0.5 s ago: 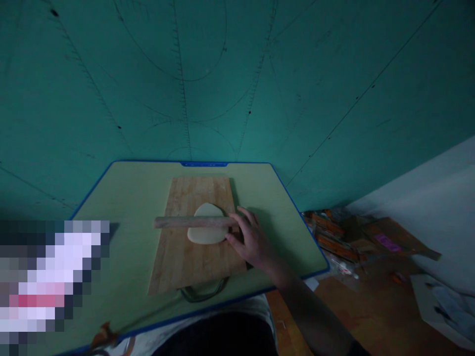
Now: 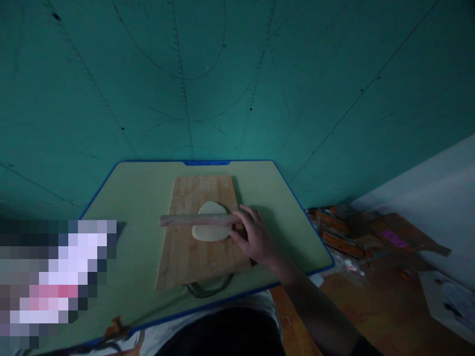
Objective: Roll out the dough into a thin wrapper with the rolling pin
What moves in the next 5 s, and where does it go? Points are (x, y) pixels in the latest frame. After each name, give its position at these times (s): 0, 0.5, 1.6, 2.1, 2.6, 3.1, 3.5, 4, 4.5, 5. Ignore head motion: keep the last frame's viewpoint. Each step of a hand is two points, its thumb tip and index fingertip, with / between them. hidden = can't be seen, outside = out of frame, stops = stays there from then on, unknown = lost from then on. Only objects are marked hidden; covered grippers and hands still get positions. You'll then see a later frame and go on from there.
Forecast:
wooden rolling pin: (203, 220) (205, 222) (202, 225) (203, 233) (201, 236) (203, 238) (206, 232) (206, 228) (207, 227) (207, 237)
right hand: (232, 231)/(231, 213) (231, 230)/(230, 214) (231, 231)/(225, 209) (225, 254)/(226, 220) (221, 264)/(229, 224) (215, 269)/(228, 228) (214, 258)/(227, 222) (215, 249)/(225, 218) (217, 243)/(224, 217) (219, 261)/(226, 226)

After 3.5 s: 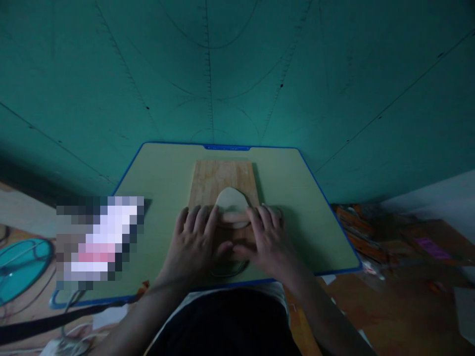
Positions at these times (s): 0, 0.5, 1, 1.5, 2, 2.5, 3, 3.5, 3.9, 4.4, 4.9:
left hand: (232, 240)/(217, 208) (231, 231)/(219, 205) (229, 228)/(220, 205) (226, 244)/(219, 216) (227, 242)/(219, 215) (223, 234)/(220, 212) (223, 230)/(220, 211) (220, 254)/(219, 217) (221, 255)/(220, 217) (224, 255)/(219, 217) (234, 255)/(220, 210)
right hand: (232, 242)/(246, 209) (233, 234)/(244, 204) (235, 229)/(243, 204) (236, 245)/(245, 213) (234, 246)/(245, 215) (237, 233)/(244, 209) (237, 232)/(243, 207) (245, 256)/(245, 216) (244, 255)/(245, 217) (240, 255)/(245, 217) (232, 254)/(243, 209)

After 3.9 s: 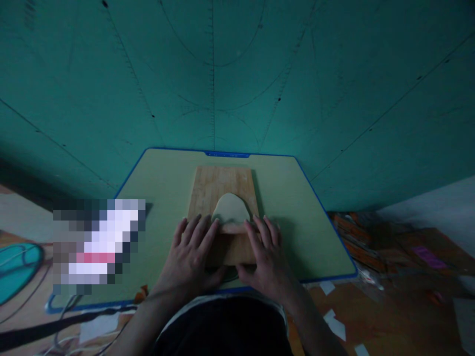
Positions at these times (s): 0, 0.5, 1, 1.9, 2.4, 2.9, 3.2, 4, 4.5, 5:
left hand: (219, 261)/(219, 222) (222, 260)/(219, 222) (233, 260)/(220, 215) (233, 260)/(221, 214) (233, 260)/(221, 214) (234, 261)/(220, 214) (234, 262)/(221, 214) (234, 260)/(221, 215) (236, 260)/(222, 214) (236, 264)/(222, 213)
right hand: (242, 261)/(244, 222) (238, 261)/(244, 222) (231, 259)/(242, 214) (231, 255)/(242, 215) (232, 254)/(241, 214) (233, 252)/(241, 214) (232, 253)/(242, 215) stops

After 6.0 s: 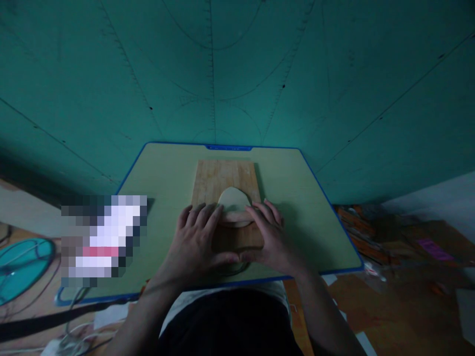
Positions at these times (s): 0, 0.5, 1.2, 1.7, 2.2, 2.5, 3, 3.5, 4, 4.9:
left hand: (240, 258)/(225, 208) (238, 250)/(226, 208) (238, 239)/(225, 209) (237, 237)/(223, 209) (232, 232)/(223, 208) (231, 228)/(229, 207) (234, 223)/(227, 208) (230, 228)/(228, 210) (209, 218)/(218, 220) (195, 213)/(202, 218)
right hand: (236, 250)/(243, 207) (237, 251)/(243, 209) (231, 235)/(242, 209) (231, 237)/(242, 208) (231, 227)/(241, 209) (233, 226)/(242, 208) (231, 228)/(242, 208) (234, 230)/(242, 209) (260, 220)/(252, 223) (271, 208)/(265, 210)

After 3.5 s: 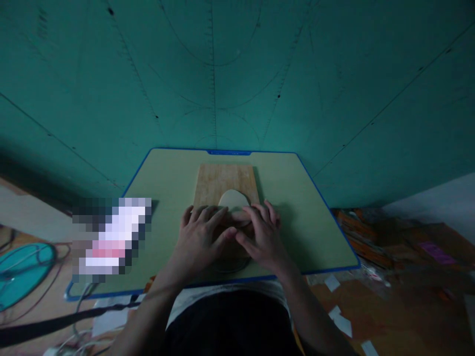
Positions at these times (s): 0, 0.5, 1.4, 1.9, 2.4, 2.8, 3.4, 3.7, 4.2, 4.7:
wooden rolling pin: (232, 216) (230, 217) (228, 216) (227, 216) (227, 218) (224, 212) (224, 213) (225, 215) (222, 207) (222, 209)
left hand: (230, 228)/(228, 211) (211, 217)/(219, 220) (197, 213)/(204, 218) (223, 206)/(220, 200) (226, 216)/(219, 195) (224, 208)/(217, 187) (228, 209)/(219, 196) (226, 209)/(219, 196) (223, 193)/(215, 189) (224, 191)/(215, 184)
right hand: (235, 230)/(241, 210) (259, 220)/(251, 223) (269, 208)/(263, 210) (249, 202)/(246, 193) (249, 207)/(247, 195) (242, 193)/(242, 183) (246, 197)/(245, 191) (248, 201)/(246, 194) (241, 188)/(245, 179) (243, 197)/(245, 186)

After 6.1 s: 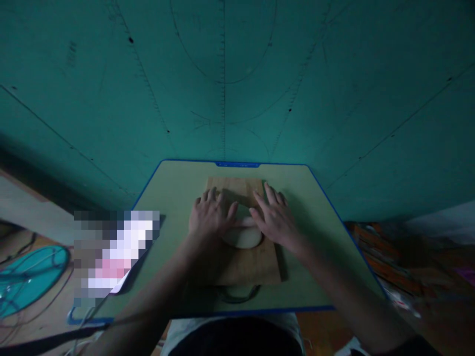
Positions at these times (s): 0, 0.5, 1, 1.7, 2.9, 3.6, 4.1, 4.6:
wooden rolling pin: (232, 222) (231, 220) (231, 223) (232, 218) (235, 214) (234, 210) (232, 217) (234, 224)
left hand: (235, 205)/(225, 198) (234, 202)/(224, 193) (235, 208)/(227, 200) (237, 200)/(229, 187) (236, 195)/(231, 180) (237, 189)/(232, 187) (237, 200)/(232, 197) (237, 227)/(233, 215)
right hand: (249, 212)/(253, 195) (248, 209)/(252, 194) (248, 214)/(251, 200) (248, 204)/(251, 190) (252, 209)/(256, 195) (255, 194)/(256, 189) (255, 215)/(258, 201) (257, 229)/(259, 211)

